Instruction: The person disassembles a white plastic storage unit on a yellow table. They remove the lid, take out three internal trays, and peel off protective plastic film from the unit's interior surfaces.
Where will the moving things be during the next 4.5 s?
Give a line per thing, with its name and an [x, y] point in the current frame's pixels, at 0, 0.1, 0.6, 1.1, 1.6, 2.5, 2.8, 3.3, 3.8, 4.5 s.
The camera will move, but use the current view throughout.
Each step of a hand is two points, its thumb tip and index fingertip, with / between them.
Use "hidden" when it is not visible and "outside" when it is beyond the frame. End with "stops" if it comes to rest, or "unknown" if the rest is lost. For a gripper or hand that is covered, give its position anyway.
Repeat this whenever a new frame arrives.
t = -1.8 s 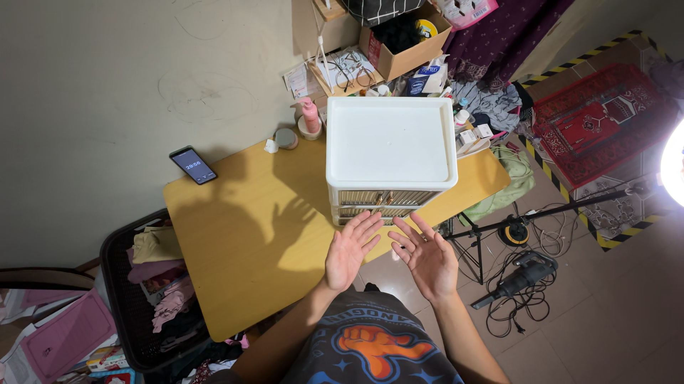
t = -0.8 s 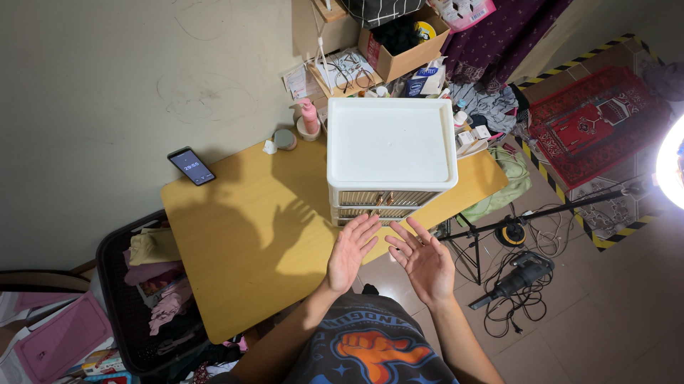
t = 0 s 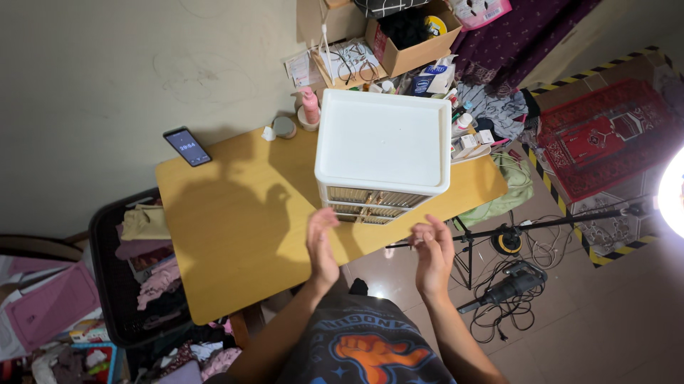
white plastic storage unit: [376, 192] [376, 192] [375, 196] [388, 188] [390, 182] [381, 189] [376, 194] [391, 188] [374, 186] [378, 188]
white plastic lid: [384, 140] [384, 140] [383, 142] [400, 134] [403, 134] [402, 142] stops
left hand: [322, 231]/[331, 210] [317, 224]/[314, 202] [317, 201]/[316, 179] [333, 204]/[336, 185] [348, 218]/[353, 200] [315, 162]/[326, 144] [311, 185]/[325, 178] [338, 207]/[343, 210] [365, 202]/[365, 193] [319, 157]/[327, 143]
right hand: [427, 232]/[427, 214] [430, 228]/[441, 210] [425, 214]/[436, 185] [450, 191]/[459, 172] [464, 169]/[466, 155] [399, 227]/[424, 189] [425, 212]/[432, 178] [459, 185]/[451, 152] [481, 170]/[485, 152] [439, 216]/[441, 188]

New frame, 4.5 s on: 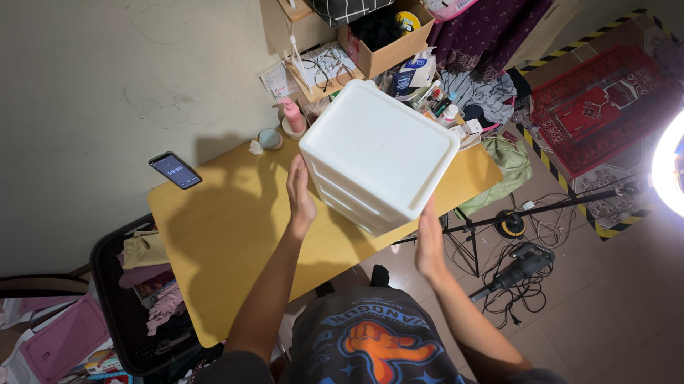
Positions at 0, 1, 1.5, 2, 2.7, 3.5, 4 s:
white plastic lid: [379, 147] [371, 136] [375, 138] [372, 141] [367, 138] [369, 138] [369, 127]
left hand: [300, 168]/[308, 153] [334, 226]/[337, 215] [290, 164]/[290, 135] [289, 185]/[306, 163] [329, 215]/[323, 185] [287, 137]/[295, 116] [306, 180]/[308, 157]
right hand: [425, 217]/[426, 187] [455, 125]/[429, 128] [437, 176]/[441, 154] [419, 177]/[418, 149] [471, 127]/[438, 112] [427, 206]/[424, 171] [459, 136]/[428, 117]

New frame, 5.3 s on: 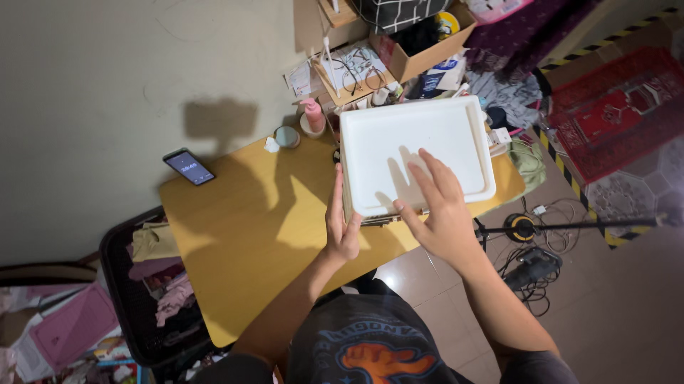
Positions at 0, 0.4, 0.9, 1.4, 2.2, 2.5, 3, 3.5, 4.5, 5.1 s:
white plastic storage unit: [393, 195] [398, 188] [389, 187] [379, 188] [383, 186] [384, 186] [384, 187] [398, 187] [407, 207] [384, 209]
white plastic lid: [416, 156] [416, 159] [414, 163] [413, 163] [414, 161] [416, 162] [413, 157] [413, 157] [402, 158] [393, 162]
left hand: [357, 211]/[338, 171] [364, 224]/[337, 180] [372, 231]/[342, 190] [365, 225]/[341, 188] [371, 224]/[344, 191] [370, 226]/[344, 191] [369, 221]/[343, 188] [372, 219]/[341, 189] [431, 239]/[387, 219] [378, 230]/[338, 193]
right hand: [398, 204]/[412, 164] [387, 214]/[393, 175] [354, 241]/[361, 212] [351, 229]/[359, 215] [355, 228]/[360, 212] [352, 229]/[361, 212] [413, 193]/[427, 176] [498, 149]/[500, 145] [474, 119]/[453, 110] [480, 172]/[467, 160]

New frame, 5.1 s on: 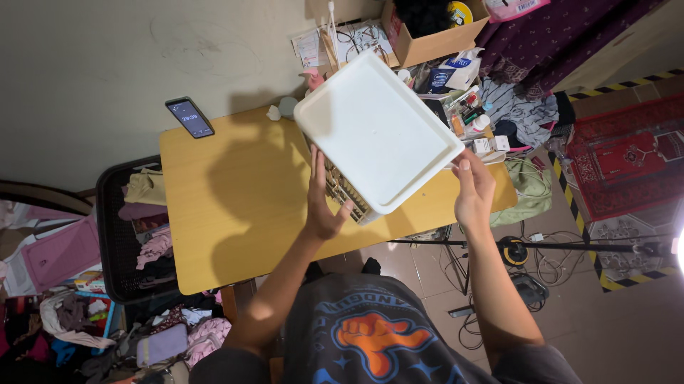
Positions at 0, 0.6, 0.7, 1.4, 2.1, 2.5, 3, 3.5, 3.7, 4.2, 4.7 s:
white plastic storage unit: [361, 179] [357, 176] [356, 177] [354, 177] [354, 181] [356, 179] [357, 176] [367, 182] [368, 182] [377, 194] [368, 196]
white plastic lid: [377, 131] [376, 133] [377, 135] [377, 137] [378, 139] [380, 138] [381, 137] [380, 134] [376, 134] [385, 148] [396, 145]
left hand: [352, 199]/[318, 152] [351, 204]/[321, 160] [363, 217]/[330, 173] [365, 218]/[341, 190] [369, 216]/[343, 192] [369, 218]/[345, 194] [370, 217]/[347, 192] [372, 215]/[338, 182] [366, 215]/[335, 180] [338, 214]/[328, 177] [319, 170]/[334, 152]
right hand: [465, 161]/[457, 148] [437, 195]/[447, 174] [395, 207]/[401, 185] [362, 226]/[362, 209] [365, 227]/[366, 215] [367, 226]/[369, 211] [367, 226]/[365, 207] [477, 163]/[460, 145] [465, 173]/[440, 160] [446, 226]/[434, 200] [406, 249]/[405, 219]

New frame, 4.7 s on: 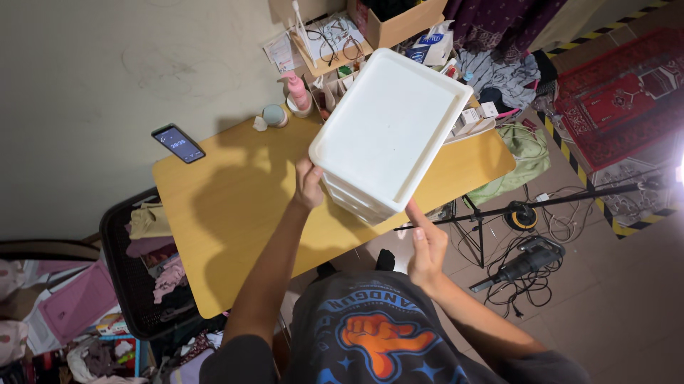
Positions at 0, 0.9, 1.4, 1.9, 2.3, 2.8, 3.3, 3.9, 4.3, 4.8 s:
white plastic storage unit: [371, 185] [360, 169] [361, 164] [363, 164] [366, 163] [374, 165] [382, 172] [371, 171] [355, 169] [350, 163]
white plastic lid: [390, 129] [382, 123] [382, 124] [383, 125] [386, 125] [385, 127] [381, 128] [375, 126] [359, 128] [359, 128]
left hand: [318, 168]/[329, 149] [356, 212]/[325, 181] [361, 206]/[336, 185] [368, 204]/[339, 187] [368, 206]/[341, 187] [359, 211]/[332, 192] [343, 208]/[329, 183] [300, 166]/[292, 154] [277, 140]/[280, 120] [400, 218]/[350, 186]
right hand: [418, 229]/[411, 200] [365, 213]/[372, 186] [351, 215]/[359, 197] [355, 214]/[359, 199] [354, 214]/[361, 195] [461, 152]/[480, 126] [467, 153]/[460, 132] [437, 215]/[440, 189] [405, 225]/[405, 203] [389, 217]/[390, 191]

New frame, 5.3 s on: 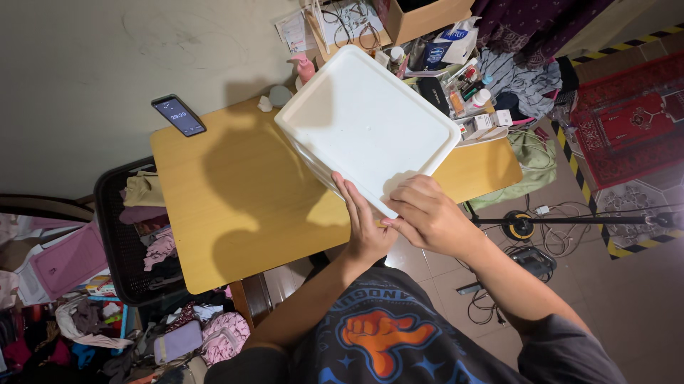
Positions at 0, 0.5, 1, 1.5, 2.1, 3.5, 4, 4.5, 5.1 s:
white plastic storage unit: [353, 169] [356, 169] [357, 167] [375, 165] [370, 171] [385, 173] [395, 169] [397, 170] [398, 180]
white plastic lid: [368, 128] [370, 130] [369, 129] [379, 130] [381, 132] [388, 110] [404, 114] [408, 118] [417, 97]
left hand: [390, 209]/[348, 183] [398, 210]/[347, 182] [400, 212]/[344, 183] [373, 216]/[337, 172] [312, 186]/[316, 161] [313, 174]/[317, 132] [304, 142]/[327, 111] [314, 130]/[326, 102] [326, 110]/[319, 72]
right hand: [387, 226]/[389, 204] [386, 225]/[390, 204] [471, 143]/[453, 124] [465, 177]/[447, 162] [401, 239]/[404, 211] [504, 149]/[484, 120] [490, 192]/[482, 162] [497, 171]/[500, 143] [511, 152]/[513, 114]

